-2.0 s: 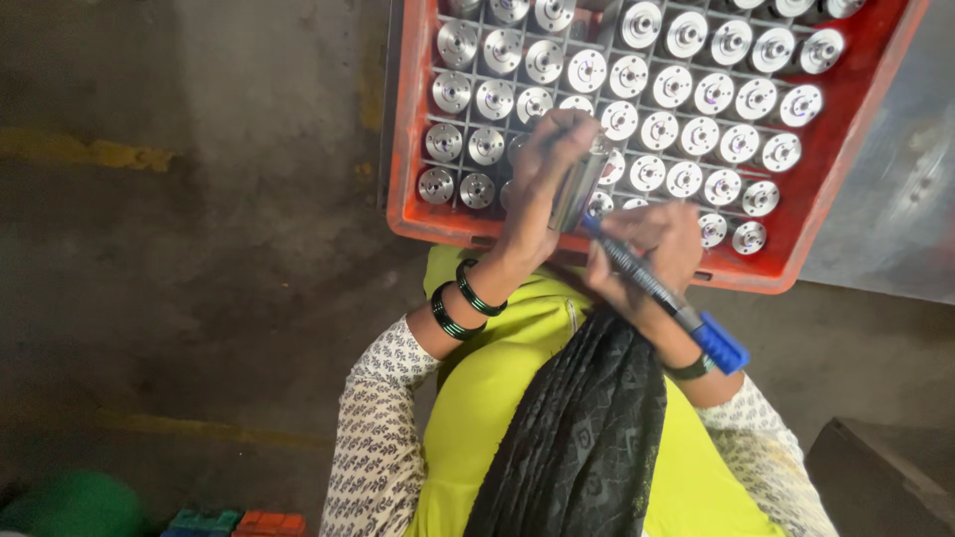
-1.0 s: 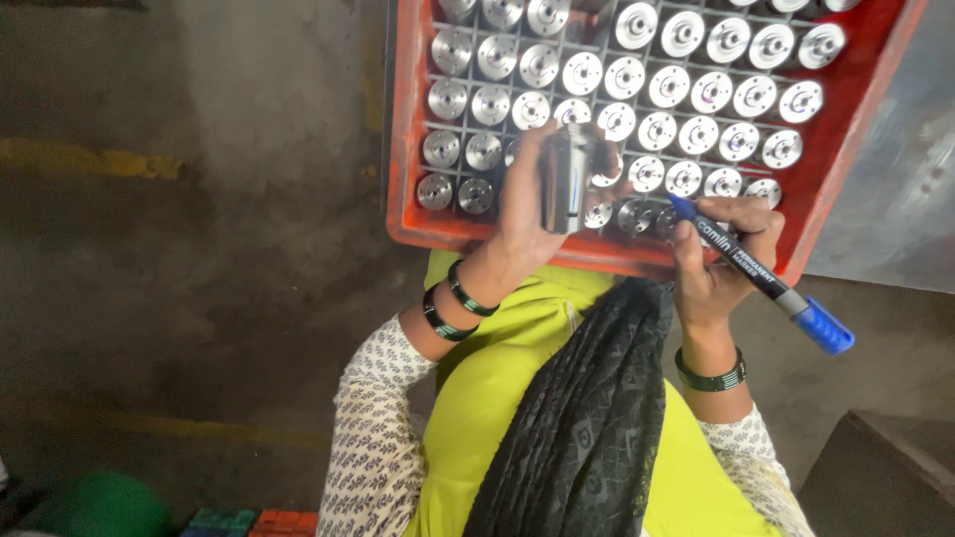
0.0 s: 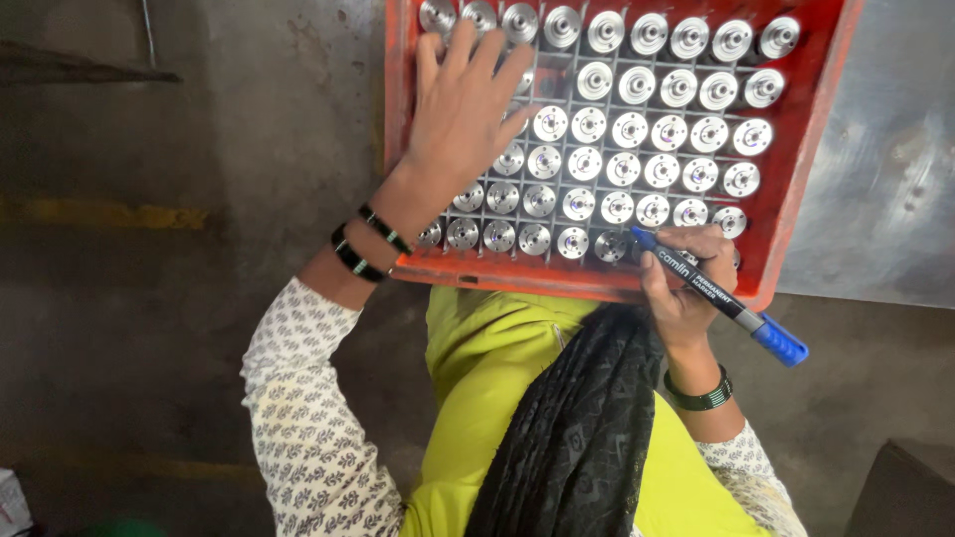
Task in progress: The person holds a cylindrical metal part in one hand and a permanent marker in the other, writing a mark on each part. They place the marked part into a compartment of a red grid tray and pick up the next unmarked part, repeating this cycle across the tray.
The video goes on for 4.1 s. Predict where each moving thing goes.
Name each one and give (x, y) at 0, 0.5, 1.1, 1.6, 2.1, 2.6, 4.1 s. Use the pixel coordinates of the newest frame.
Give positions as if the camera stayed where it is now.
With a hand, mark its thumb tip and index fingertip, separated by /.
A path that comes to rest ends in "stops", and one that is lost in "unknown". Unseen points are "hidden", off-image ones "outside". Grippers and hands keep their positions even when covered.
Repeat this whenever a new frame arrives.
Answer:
blue permanent marker: (716, 295) (713, 293) (703, 308) (666, 317) (657, 313) (676, 285) (759, 288)
steel cylindrical part: (518, 78) (518, 39) (555, 220) stops
left hand: (535, 103)/(526, 52) (511, 55)/(490, 6) (543, 175)/(564, 172) (548, 169)/(565, 167) (550, 174)/(568, 173) (536, 170)/(564, 175) (566, 192)/(564, 174)
right hand: (646, 252)/(678, 245) (644, 252)/(672, 245) (624, 269)/(655, 259) (592, 274)/(617, 265) (592, 258)/(611, 248) (595, 248)/(616, 238) (676, 245)/(710, 240)

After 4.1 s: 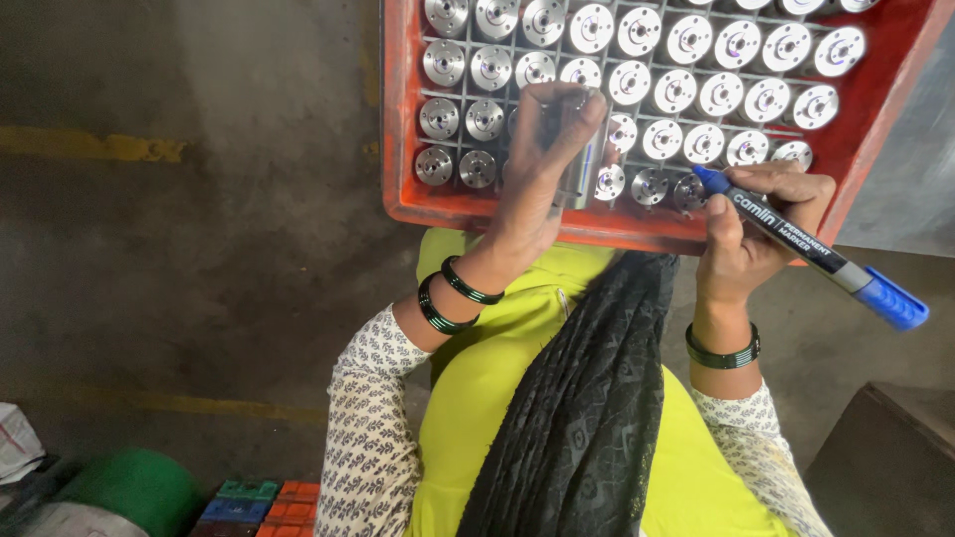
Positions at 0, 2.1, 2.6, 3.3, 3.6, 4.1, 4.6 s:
blue permanent marker: (809, 248) (787, 243) (787, 232) (797, 250) (694, 264) (692, 253) (651, 280)
steel cylindrical part: hidden hidden outside (567, 148) (562, 157) stops
right hand: (713, 192)/(753, 188) (691, 197)/(733, 187) (694, 191)/(726, 177) (696, 197)/(738, 191) (614, 206)/(643, 195) (606, 203)/(635, 189) (579, 217)/(610, 209)

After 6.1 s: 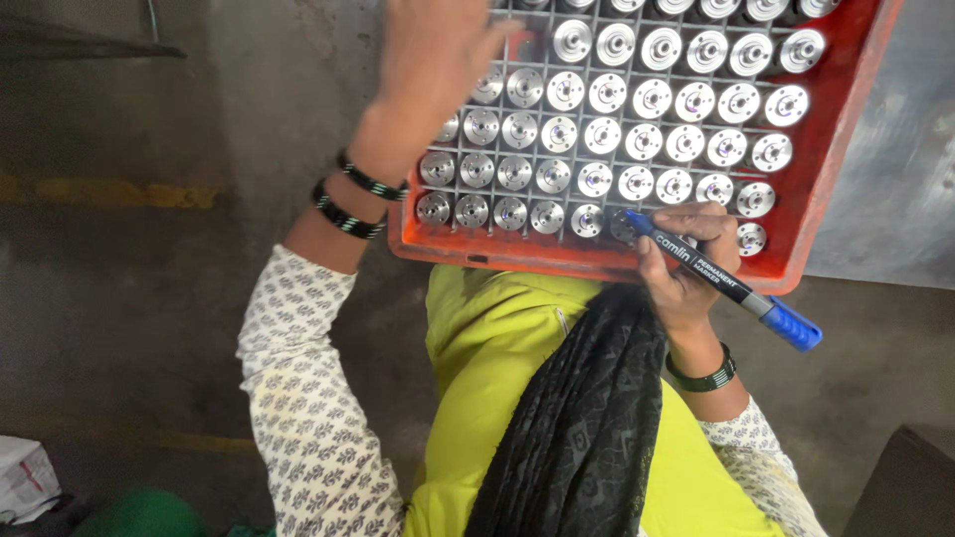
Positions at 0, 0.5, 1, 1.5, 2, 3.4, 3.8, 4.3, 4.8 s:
blue permanent marker: (722, 280) (724, 277) (740, 275) (747, 274) (676, 286) (727, 273) (723, 270) (728, 267) (732, 270)
steel cylindrical part: (447, 26) (451, 27) (547, 157) (557, 187) (565, 195) (549, 40) (530, 37) stops
steel cylindrical part: (486, 84) (486, 84) (486, 84) (486, 84) (486, 84) (486, 84) (486, 84) (476, 67) (549, 185)
left hand: (508, 29)/outside (437, 13)/(418, 12) (518, 117)/(561, 113) (569, 155)/(561, 146) (574, 168)/(571, 154) (564, 72)/(520, 2) (513, 73)/(508, 9) (487, 99)/(457, 45) (524, 138)/(553, 139)
right hand: (645, 234)/(675, 227) (646, 235)/(676, 227) (658, 231)/(692, 225) (664, 230)/(698, 223) (608, 233)/(630, 223) (649, 225)/(679, 218) stops

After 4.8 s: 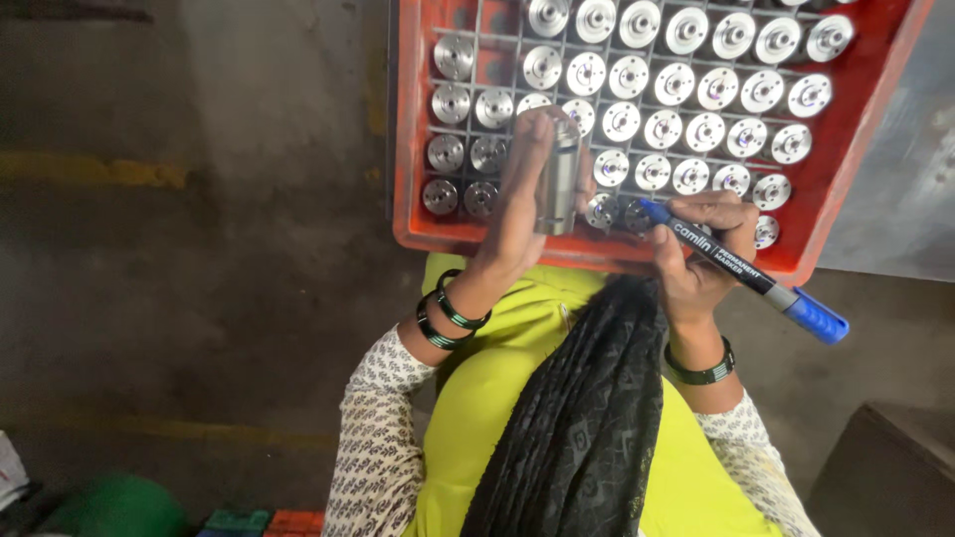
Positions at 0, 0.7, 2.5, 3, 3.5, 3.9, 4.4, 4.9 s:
blue permanent marker: (742, 268) (662, 293) (737, 255) (780, 251) (740, 267) (661, 291) (660, 292) (718, 277)
steel cylindrical part: (558, 176) (568, 188) (503, 6) stops
steel cylindrical part: (454, 58) (454, 58) hidden (519, 120) (558, 185) (562, 191) (559, 190) (551, 185)
left hand: (535, 125)/(563, 126) (566, 137)/(576, 139) (479, 49)/(484, 2) (490, 56)/(545, 61) (554, 134)/(559, 131) (579, 151)/(579, 149) (556, 133)/(562, 132) (531, 128)/(563, 134)
right hand: (657, 223)/(691, 215) (599, 230)/(622, 222) (652, 212)/(682, 201) (680, 219)/(712, 210) (642, 213)/(679, 204) (590, 228)/(615, 221) (583, 234)/(607, 224) (617, 229)/(650, 218)

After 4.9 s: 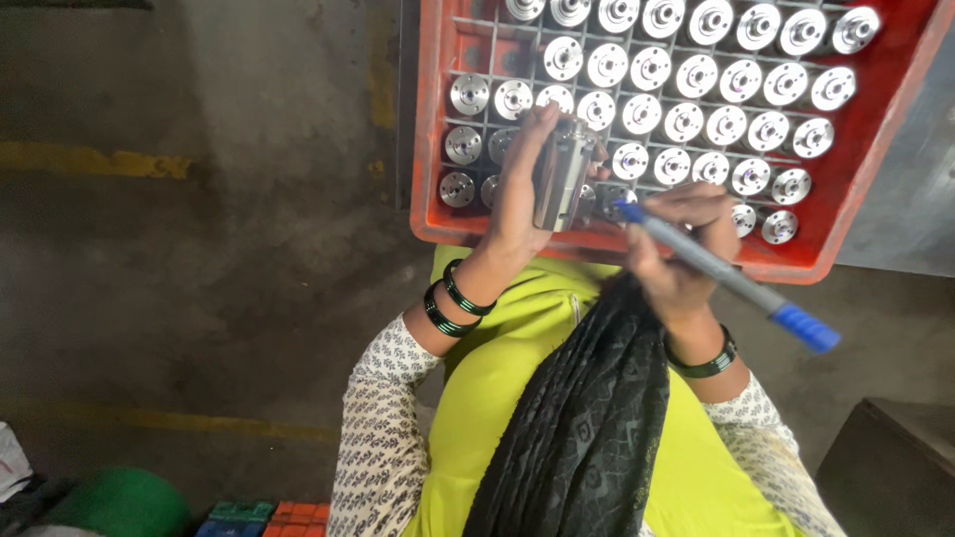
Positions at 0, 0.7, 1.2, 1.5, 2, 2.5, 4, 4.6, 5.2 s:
blue permanent marker: (727, 274) (732, 255) (735, 251) (737, 251) (695, 290) (688, 281) (736, 264) (717, 239) (699, 286)
steel cylindrical part: (563, 179) outside outside stops
steel cylindrical part: (563, 58) (563, 58) (554, 93) (548, 119) (575, 174) (569, 183) (460, 41) stops
steel cylindrical part: (606, 64) (606, 64) (606, 64) (606, 64) (606, 64) (606, 64) (591, 52) (531, 87) (577, 181)
left hand: (543, 121)/(575, 127) (488, 20)/outside (579, 60)/outside (530, 91)/(564, 79) (564, 130)/(579, 128) (550, 129)/(581, 135) (603, 88)/(630, 25) (513, 45)/(536, 28) (578, 137)/(590, 132)
right hand: (626, 224)/(660, 214) (654, 203)/(686, 194) (656, 204)/(686, 193) (653, 205)/(683, 193) (613, 229)/(643, 218) (592, 225)/(624, 211) (657, 213)/(688, 205) (638, 200)/(665, 187) (616, 235)/(645, 226)

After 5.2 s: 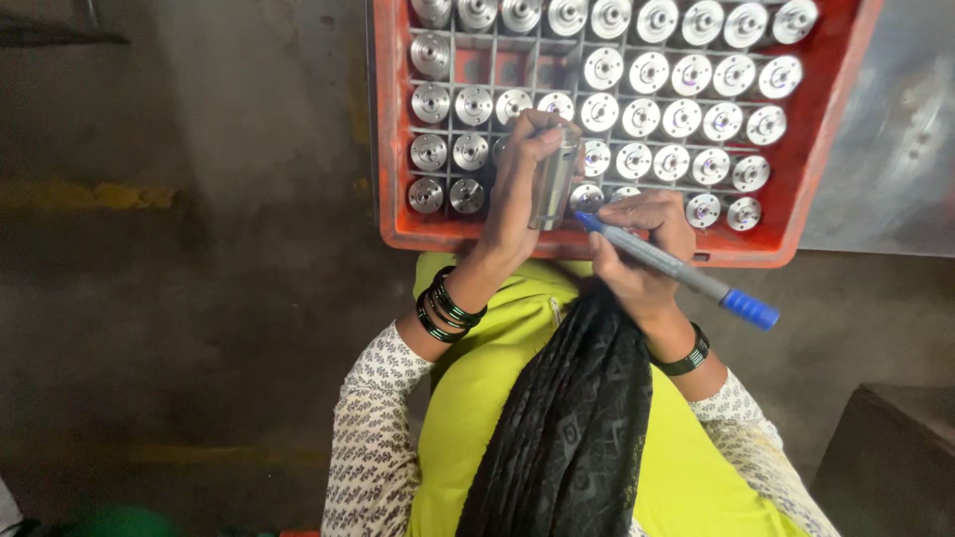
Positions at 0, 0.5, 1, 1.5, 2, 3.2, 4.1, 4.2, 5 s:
blue permanent marker: (676, 268) (642, 295) (672, 272) (727, 256) (758, 253) (706, 226) (715, 242) (708, 259) (644, 276)
steel cylindrical part: (554, 179) (559, 187) (560, 189) (553, 178) (572, 165) (470, 59) stops
steel cylindrical part: (603, 67) (603, 67) (603, 67) (603, 67) (603, 67) (581, 66) (549, 156) (555, 164) (556, 183)
left hand: (549, 137)/(560, 132) (556, 140)/(577, 140) (545, 127)/(573, 142) (537, 123)/(584, 137) (570, 128)/(579, 114) (561, 60)/(608, 45) (537, 113)/(557, 117) (541, 121)/(564, 125) (544, 133)/(564, 137)
right hand: (594, 226)/(619, 216) (578, 232)/(603, 221) (587, 216)/(619, 208) (649, 204)/(680, 199) (674, 202)/(705, 193) (636, 185)/(659, 176) (639, 200)/(664, 189) (629, 213)/(656, 204) (577, 229)/(595, 217)

